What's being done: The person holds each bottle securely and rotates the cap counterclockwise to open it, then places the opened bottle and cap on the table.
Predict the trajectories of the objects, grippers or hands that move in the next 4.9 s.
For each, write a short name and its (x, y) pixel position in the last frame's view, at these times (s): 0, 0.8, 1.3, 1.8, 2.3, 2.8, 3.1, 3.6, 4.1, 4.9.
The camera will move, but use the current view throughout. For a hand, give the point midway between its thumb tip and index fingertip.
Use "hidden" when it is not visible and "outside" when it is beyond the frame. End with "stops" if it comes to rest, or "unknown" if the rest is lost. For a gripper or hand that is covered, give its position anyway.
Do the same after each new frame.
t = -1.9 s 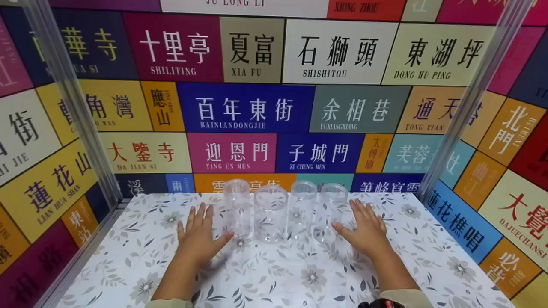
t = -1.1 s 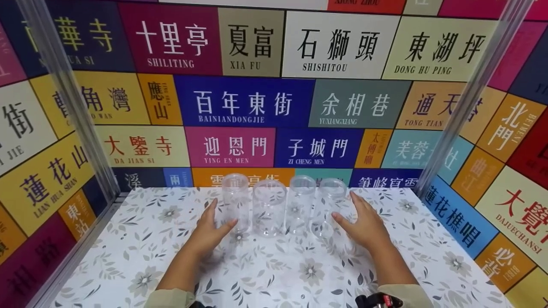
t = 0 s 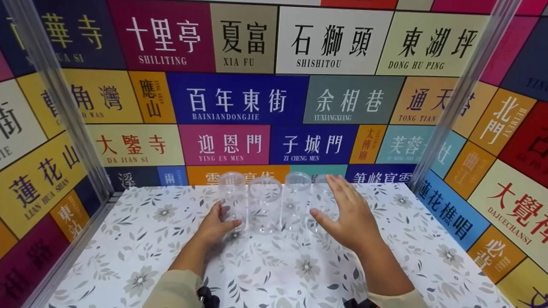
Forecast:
narrow clear plastic bottle: (234, 205) (238, 225) (254, 227) (263, 223) (263, 218) stops
small clear screw cap: (232, 178) (237, 197) (259, 198) (274, 197) (280, 197) (285, 198) (287, 199) (289, 200) stops
left hand: (238, 206) (246, 228) (261, 227) (267, 221) (260, 217) (262, 217) (263, 217) stops
right hand: (325, 189) (299, 200) (288, 198) (287, 195) (289, 193) (291, 193) stops

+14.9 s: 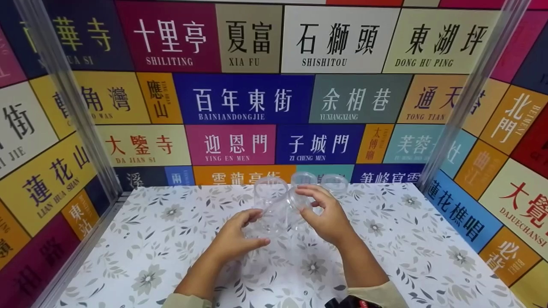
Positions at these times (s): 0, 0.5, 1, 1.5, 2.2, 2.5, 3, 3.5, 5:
narrow clear plastic bottle: (272, 218) (272, 218) (272, 218) (268, 214) (241, 198) (229, 196) (208, 195) (204, 196) (183, 199)
small clear screw cap: (299, 198) (299, 198) (300, 199) (306, 195) (334, 190) (353, 188) (372, 189) (373, 198) (353, 217)
right hand: (302, 195) (303, 190) (301, 192) (306, 187) (332, 180) (349, 178) (373, 182) (371, 189) (350, 209)

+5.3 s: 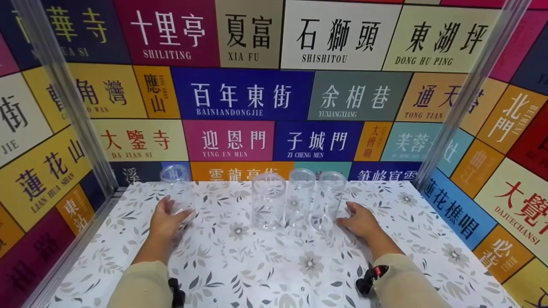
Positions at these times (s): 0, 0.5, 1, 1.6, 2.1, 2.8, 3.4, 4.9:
left hand: (185, 199) (181, 199) (173, 199) (190, 202) (219, 203) (249, 202) (263, 203) (263, 203)
right hand: (347, 206) (348, 205) (352, 200) (354, 195) (355, 191) (351, 187) (348, 186) (330, 181)

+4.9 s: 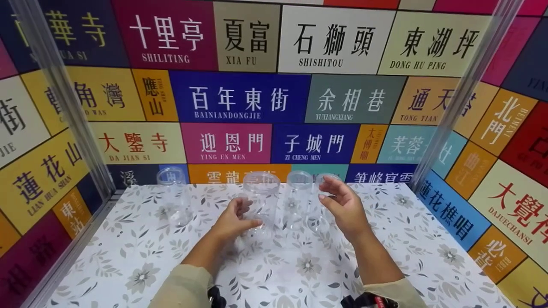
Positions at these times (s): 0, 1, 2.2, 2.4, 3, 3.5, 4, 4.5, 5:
wide clear plastic bottle: (261, 209) (273, 212) stops
wide clear screw cap: (261, 180) (281, 183) (287, 191) stops
left hand: (261, 205) (271, 208) (274, 210) stops
right hand: (327, 183) (304, 182) (294, 189) stops

